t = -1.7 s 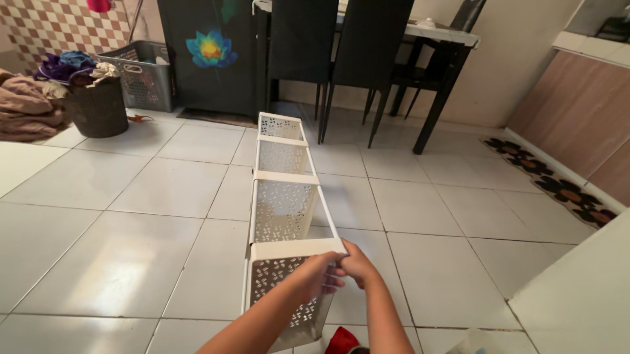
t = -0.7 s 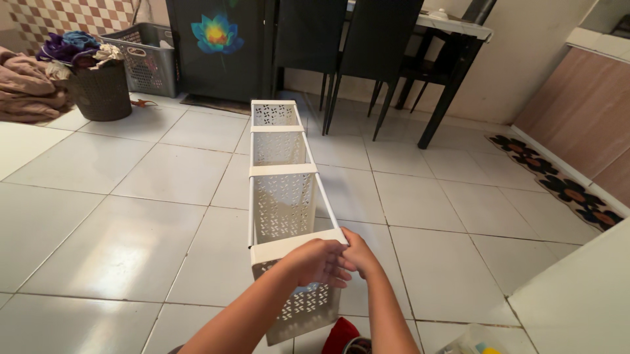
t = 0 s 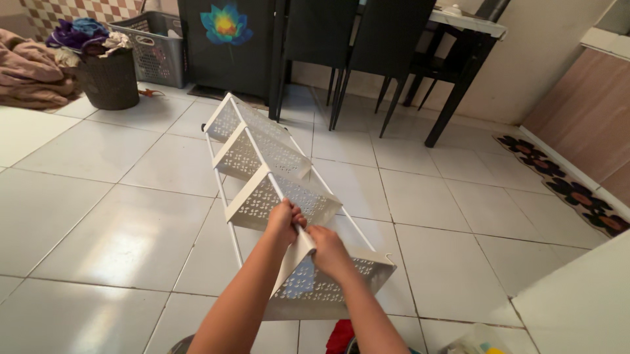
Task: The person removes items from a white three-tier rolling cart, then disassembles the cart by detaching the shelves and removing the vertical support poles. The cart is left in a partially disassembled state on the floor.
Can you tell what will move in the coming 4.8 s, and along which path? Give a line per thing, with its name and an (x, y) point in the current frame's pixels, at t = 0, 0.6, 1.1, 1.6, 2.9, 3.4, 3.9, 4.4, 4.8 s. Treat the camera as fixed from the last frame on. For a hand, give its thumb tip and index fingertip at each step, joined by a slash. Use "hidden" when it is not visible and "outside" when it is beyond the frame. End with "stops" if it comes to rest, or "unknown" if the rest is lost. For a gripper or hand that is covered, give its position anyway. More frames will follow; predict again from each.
white tiered rolling cart: (264, 167) (244, 160) (251, 163) (250, 158) (253, 171) (258, 173) (259, 183) (267, 185) (272, 181)
white perforated tray: (325, 280) (313, 260) (408, 232) (458, 248) (342, 283) (324, 245) stops
white perforated tray: (281, 200) (266, 186) (269, 189) (269, 179) (282, 194) (304, 198) (309, 207) (321, 215) (324, 216)
white support pole: (285, 205) (230, 199) (230, 200) (227, 185) (255, 221) (301, 223) (310, 230) (321, 244) (327, 254)
white support pole: (235, 244) (234, 264) (235, 272) (244, 251) (269, 282) (310, 279) (315, 285) (318, 292) (320, 300)
white support pole: hidden (325, 220) (323, 215) (349, 208) (354, 221) (369, 212) (370, 219) (386, 229) (382, 232)
white support pole: (360, 232) (341, 177) (350, 181) (353, 155) (360, 174) (377, 169) (380, 178) (395, 184) (399, 194)
left hand: (286, 197)/(293, 205) (232, 192)/(233, 197) (233, 195)/(230, 201) (227, 181)/(226, 185) (257, 215)/(260, 217) (302, 225)/(314, 228) (313, 231)/(319, 241) (281, 198)/(285, 216) (273, 200)/(284, 213)
right hand: (313, 247)/(306, 233) (359, 226)/(361, 225) (482, 253)/(489, 241) (525, 300)/(529, 288) (394, 293)/(393, 301) (323, 245)/(321, 234) (327, 252)/(325, 239) (337, 260)/(333, 249) (335, 267)/(341, 270)

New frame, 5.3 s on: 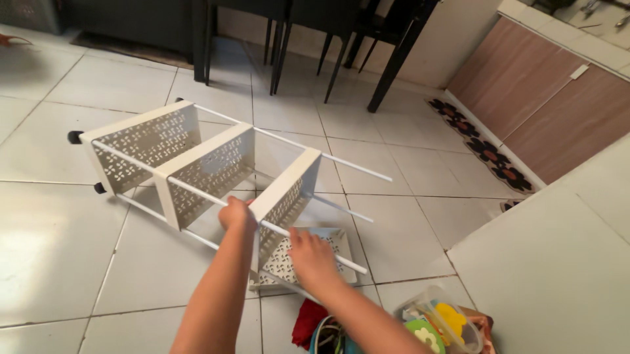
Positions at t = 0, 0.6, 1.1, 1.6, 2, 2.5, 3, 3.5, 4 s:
white tiered rolling cart: (209, 175) (214, 178) (214, 178) (224, 179) (218, 178) (212, 178) (210, 172) (211, 174) (203, 171)
white perforated tray: (285, 202) (284, 217) (291, 212) (297, 217) (297, 213) (279, 220) (284, 209) (285, 206) (271, 191)
white support pole: (313, 246) (284, 250) (315, 262) (296, 259) (318, 274) (331, 278) (253, 289) stops
white support pole: (290, 286) (270, 322) (276, 311) (284, 321) (288, 315) (271, 318) (290, 304) (281, 294) (291, 290)
white support pole: (343, 208) (334, 253) (336, 250) (340, 250) (339, 240) (335, 244) (346, 224) (346, 223) (352, 199)
white support pole: (356, 167) (357, 211) (358, 205) (366, 209) (363, 200) (359, 202) (363, 177) (363, 176) (354, 145)
left hand: (230, 196)/(246, 204) (230, 195)/(244, 207) (244, 193)/(253, 203) (246, 206)/(258, 215) (245, 205)/(258, 215) (226, 194)/(235, 200) (226, 185)/(232, 191) (231, 182)/(239, 188) (199, 258)/(212, 272)
right hand: (292, 253)/(294, 232) (259, 239)/(251, 242) (276, 243)/(277, 225) (270, 236)/(271, 248) (274, 242)/(284, 248) (314, 250)/(311, 265) (304, 266)/(305, 243) (266, 289)/(265, 275) (261, 279)/(263, 276)

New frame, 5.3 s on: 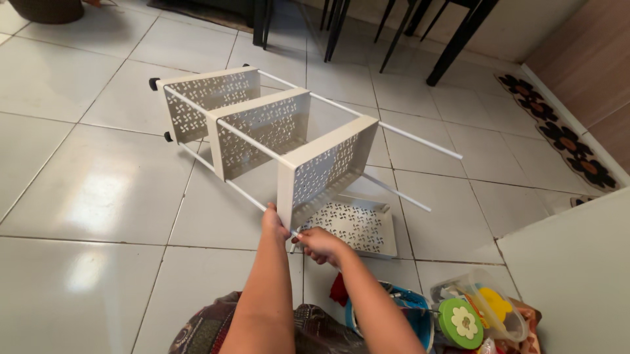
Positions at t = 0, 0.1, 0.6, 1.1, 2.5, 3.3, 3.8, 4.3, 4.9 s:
white tiered rolling cart: (261, 132) (261, 130) (257, 129) (266, 126) (242, 117) (211, 110) (220, 127) (224, 131) (246, 121)
white perforated tray: (328, 167) (328, 167) (324, 157) (332, 168) (299, 149) (233, 156) (243, 182) (246, 194) (247, 182)
white support pole: (315, 248) (315, 246) (314, 240) (342, 263) (344, 215) (382, 212) stops
white support pole: (396, 192) (396, 192) (401, 179) (386, 202) (394, 167) (330, 189) (348, 215) (339, 226) (341, 254)
white support pole: (420, 141) (421, 140) (420, 121) (417, 156) (405, 103) (340, 123) (365, 153) (365, 183) (359, 200)
left hand: (271, 202)/(288, 198) (271, 199)/(287, 198) (277, 195)/(287, 191) (273, 194)/(281, 202) (260, 189)/(268, 186) (179, 215)/(201, 194) (295, 192)/(300, 187) (295, 203)/(295, 205) (293, 202)/(290, 206)
right hand: (299, 235)/(294, 244) (299, 234)/(299, 234) (299, 230)/(297, 241) (298, 229)/(298, 224) (330, 227)/(324, 210) (331, 193)/(333, 186) (352, 221)/(351, 212) (331, 218)/(332, 219) (328, 228)/(328, 233)

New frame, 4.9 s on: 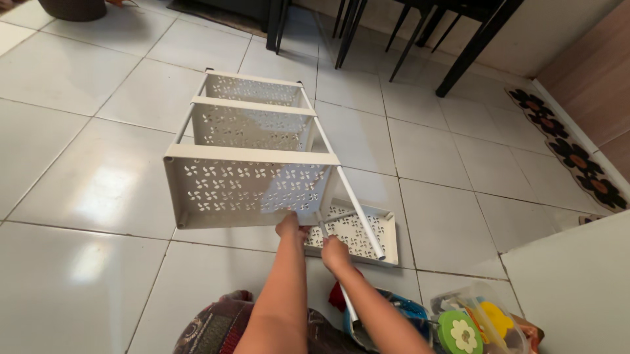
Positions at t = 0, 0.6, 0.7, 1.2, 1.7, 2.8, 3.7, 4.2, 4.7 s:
white tiered rolling cart: (254, 128) (244, 117) (238, 112) (235, 121) (243, 138) (245, 140) (259, 132) (254, 127) (261, 128)
white perforated tray: (251, 187) (241, 168) (232, 164) (234, 173) (246, 197) (240, 199) (243, 186) (234, 180) (243, 184)
white support pole: (337, 265) (341, 246) (343, 241) (337, 236) hidden hidden hidden hidden hidden
white support pole: (360, 212) (351, 173) (345, 169) (346, 183) (346, 213) (332, 233) (333, 232) (321, 213) (371, 239)
left hand: (294, 210)/(292, 213) (288, 198)/(286, 199) (284, 197)/(284, 197) (280, 201)/(279, 202) (283, 209)/(286, 210) (281, 170)/(282, 171) (286, 164)/(289, 165) (280, 154)/(284, 155) (290, 156)/(295, 156)
right hand: (326, 238)/(326, 243) (329, 235)/(327, 236) (337, 243)/(339, 238) (355, 211)/(356, 205) (336, 202)/(333, 192) (329, 208)/(319, 210) (331, 205)/(320, 209) (327, 225)/(321, 224) (365, 241)/(362, 234)

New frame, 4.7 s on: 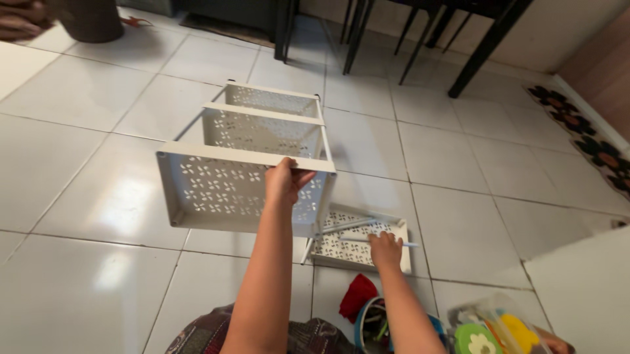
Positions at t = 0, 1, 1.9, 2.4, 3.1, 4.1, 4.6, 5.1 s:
white tiered rolling cart: (263, 133) (269, 143) (300, 165) (277, 157) (274, 165) (279, 165) (286, 165) (288, 157)
white perforated tray: (246, 190) (281, 205) (335, 229) (341, 203) (328, 241) (333, 241) (334, 243) (351, 213)
left hand: (293, 161)/(298, 160) (326, 162)/(344, 170) (262, 170)/(266, 178) (270, 164)/(271, 173) (289, 173)/(278, 185) (275, 167)/(284, 182) (275, 163)/(283, 176) (271, 155)/(282, 163)
right hand: (373, 244)/(370, 236) (359, 190)/(360, 183) (402, 197)/(420, 190) (299, 212)/(305, 183) (281, 222)/(292, 208) (288, 220)/(298, 215) (284, 222)/(300, 207) (280, 246)/(307, 232)

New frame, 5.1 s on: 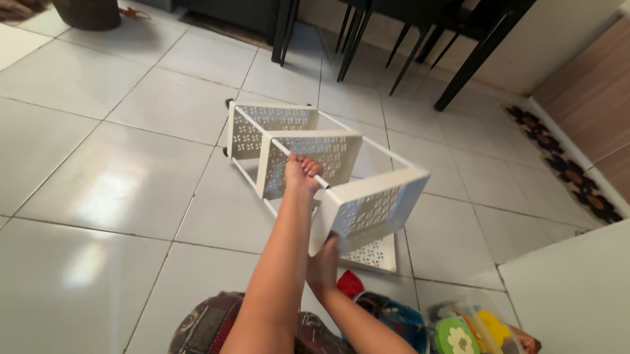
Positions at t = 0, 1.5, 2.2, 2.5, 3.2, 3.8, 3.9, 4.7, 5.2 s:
white tiered rolling cart: (305, 157) (296, 154) (309, 150) (319, 150) (295, 140) (318, 150) (319, 149) (304, 139) (295, 146)
white perforated tray: (370, 210) (357, 187) (379, 188) (384, 203) (349, 202) (371, 214) (370, 215) (329, 202) (304, 210)
left hand: (288, 155)/(300, 162) (277, 202)/(290, 209) (302, 192)/(305, 198) (302, 186)/(308, 193) (270, 183)/(269, 191) (295, 179)/(297, 188) (295, 178)/(296, 188) (245, 179)/(253, 183) (205, 137)/(207, 132)
right hand: (303, 239)/(328, 227) (293, 231)/(296, 232) (314, 219)/(311, 201) (317, 217)/(323, 205) (290, 235)/(294, 223) (299, 229)/(297, 221) (298, 229)/(293, 218) (382, 214)/(396, 208) (373, 204)/(375, 204)

